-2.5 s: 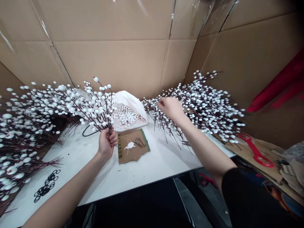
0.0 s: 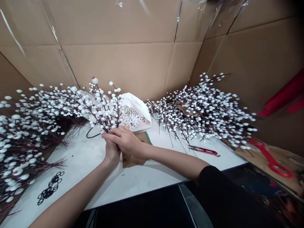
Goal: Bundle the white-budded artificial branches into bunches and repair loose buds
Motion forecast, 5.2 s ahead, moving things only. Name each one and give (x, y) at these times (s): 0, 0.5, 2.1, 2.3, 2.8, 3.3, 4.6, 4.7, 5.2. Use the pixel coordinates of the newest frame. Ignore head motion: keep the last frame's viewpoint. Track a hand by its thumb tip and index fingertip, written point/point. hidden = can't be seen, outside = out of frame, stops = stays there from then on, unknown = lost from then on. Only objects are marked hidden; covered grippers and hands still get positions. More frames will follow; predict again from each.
bunch of white-budded branches: (106, 111) (99, 108) (85, 115) (89, 114) (92, 113) (93, 114) (95, 113) stops
white-budded branch: hidden hidden (139, 88) (109, 110) hidden hidden hidden hidden hidden
left hand: (111, 130)/(117, 133) (119, 128)/(119, 130) (113, 126)/(116, 137) (111, 127)/(116, 134) unknown
right hand: (112, 139)/(99, 138) (149, 98)/(142, 96) (140, 119)/(138, 120) (123, 142)/(123, 145) (116, 149)/(113, 147) (117, 149)/(115, 148) (151, 106)/(153, 103) (151, 103)/(154, 101) (154, 95)/(154, 95)

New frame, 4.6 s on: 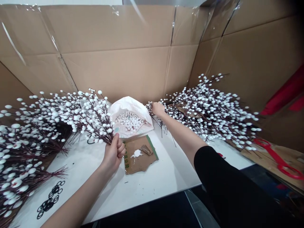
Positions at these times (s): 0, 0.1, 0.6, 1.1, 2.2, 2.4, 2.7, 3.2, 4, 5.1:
bunch of white-budded branches: (95, 119) (95, 119) (96, 119) (95, 119) (98, 117) (100, 116) (106, 112) (112, 111) (111, 109) (122, 120)
white-budded branch: hidden hidden (158, 91) (161, 83) (145, 102) (144, 102) (147, 102) (152, 100) (145, 104) (206, 134)
left hand: (121, 133)/(115, 145) (121, 133)/(116, 146) (120, 133)/(115, 146) (120, 133)/(115, 146) (117, 131)/(120, 134) (119, 132)/(121, 134) (121, 135)/(125, 138) (124, 139)/(126, 142) (123, 136)/(127, 137) (140, 145)/(141, 162)
right hand: (151, 109)/(153, 106) (151, 106)/(154, 104) (154, 98)/(154, 98) (149, 100)/(152, 94) (135, 136)/(141, 140) (126, 147)/(138, 142) (125, 152)/(135, 144) (123, 159)/(131, 143) (123, 154)/(130, 141) (161, 152)/(148, 154)

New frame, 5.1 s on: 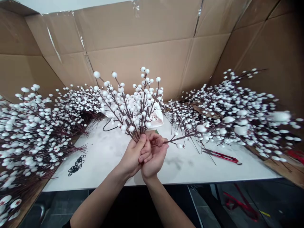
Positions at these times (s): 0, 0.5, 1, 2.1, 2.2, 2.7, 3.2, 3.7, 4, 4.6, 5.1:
bunch of white-budded branches: (134, 111) (149, 110) (171, 95) (241, 103) (240, 104) (166, 173) (147, 161) (153, 170) (156, 167) (162, 172) (146, 182)
white-budded branch: (214, 130) (251, 133) (119, 162) (132, 184) (132, 180) (161, 30) (148, 84) (141, 80) (132, 90) (138, 89) (185, 73)
left hand: (148, 133)/(147, 147) (152, 136)/(143, 142) (155, 129)/(148, 122) (144, 134)/(144, 148) (136, 121)/(145, 139) (138, 102)/(148, 104) (145, 114)/(144, 116) (146, 112)/(149, 118) (147, 115)/(147, 120) (146, 118)/(149, 124) (137, 133)/(141, 144)
right hand: (166, 142)/(154, 143) (187, 133)/(172, 131) (159, 128)/(142, 119) (157, 128)/(160, 135) (157, 127)/(162, 132) (144, 110)/(144, 119) (140, 117)/(142, 122) (142, 124)/(142, 125) (142, 122)/(142, 125) (158, 128)/(166, 141) (178, 106)/(166, 117)

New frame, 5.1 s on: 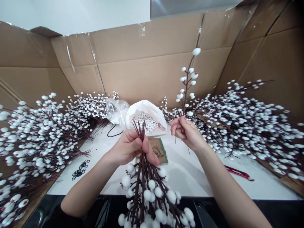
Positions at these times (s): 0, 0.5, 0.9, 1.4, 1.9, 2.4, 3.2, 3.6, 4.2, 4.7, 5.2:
bunch of white-budded branches: (148, 187) (144, 189) (141, 182) (147, 133) (137, 120) (137, 118) (137, 122) (137, 123) (140, 124) (135, 124) (130, 122)
white-budded branch: (187, 85) (186, 89) (188, 90) (189, 41) (161, 45) (157, 56) (153, 62) (152, 61) (156, 59) (174, 51) (167, 54)
left hand: (141, 140)/(144, 150) (141, 135)/(144, 145) (141, 127)/(141, 138) (146, 94)/(147, 103) (134, 92)/(136, 98) (136, 93)/(138, 99) (142, 98)/(143, 103) (142, 99)/(142, 105) (142, 98)/(143, 103) (139, 99)/(140, 103) (137, 100)/(136, 106)
right hand: (181, 116)/(170, 125) (180, 116)/(171, 125) (181, 116)/(173, 124) (175, 81)/(184, 96) (148, 85)/(150, 89) (144, 91)/(145, 93) (142, 93)/(145, 95) (142, 93)/(144, 97) (158, 89)/(158, 88) (166, 80)/(170, 80) (162, 82)/(164, 84)

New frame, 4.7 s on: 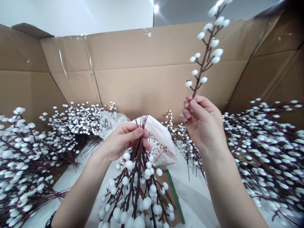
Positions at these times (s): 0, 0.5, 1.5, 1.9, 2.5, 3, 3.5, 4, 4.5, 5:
bunch of white-budded branches: (135, 184) (127, 183) (138, 186) (137, 189) (132, 188) (132, 188) (131, 188) (130, 186) (144, 187) (143, 187)
white-budded branch: (205, 58) (192, 62) (162, 75) (167, 76) (170, 72) (168, 73) (171, 73) (182, 72) (174, 76) (167, 76)
left hand: (144, 131)/(145, 136) (140, 134)/(139, 143) (155, 138)/(154, 148) (157, 140)/(157, 150) (149, 136)/(148, 146) (151, 137)/(148, 147) (149, 135)/(147, 145) (148, 132)/(142, 142) (153, 134)/(151, 141) (153, 134)/(152, 142)
right hand: (188, 101)/(192, 102) (181, 104)/(183, 107) (160, 122)/(154, 126) (161, 120)/(157, 128) (160, 122)/(154, 124) (159, 126)/(158, 128) (159, 126)/(156, 125) (159, 124)/(158, 123) (158, 121)/(158, 122) (156, 123)/(157, 123)

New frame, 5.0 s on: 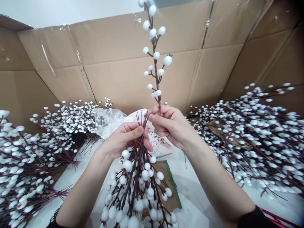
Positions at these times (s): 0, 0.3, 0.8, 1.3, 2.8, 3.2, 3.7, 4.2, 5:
bunch of white-budded branches: (137, 181) (136, 181) (136, 181) (136, 180) (133, 179) (130, 179) (128, 178) (130, 177) (120, 185)
white-budded branch: (156, 63) (157, 64) (157, 63) (156, 62) (160, 61) (165, 61) (164, 61) (155, 61) (162, 57)
left hand: (145, 127)/(145, 136) (145, 127)/(146, 136) (146, 128)/(146, 137) (145, 127)/(146, 136) (144, 126)/(142, 133) (143, 127)/(140, 135) (140, 123)/(136, 130) (133, 119)/(133, 126) (145, 132)/(143, 138)
right hand: (148, 116)/(149, 116) (149, 114)/(148, 114) (148, 116)/(149, 115) (148, 115)/(149, 115) (148, 116)/(148, 113) (149, 116)/(151, 113) (151, 112)/(153, 113) (146, 115)/(149, 116) (146, 122)/(148, 116)

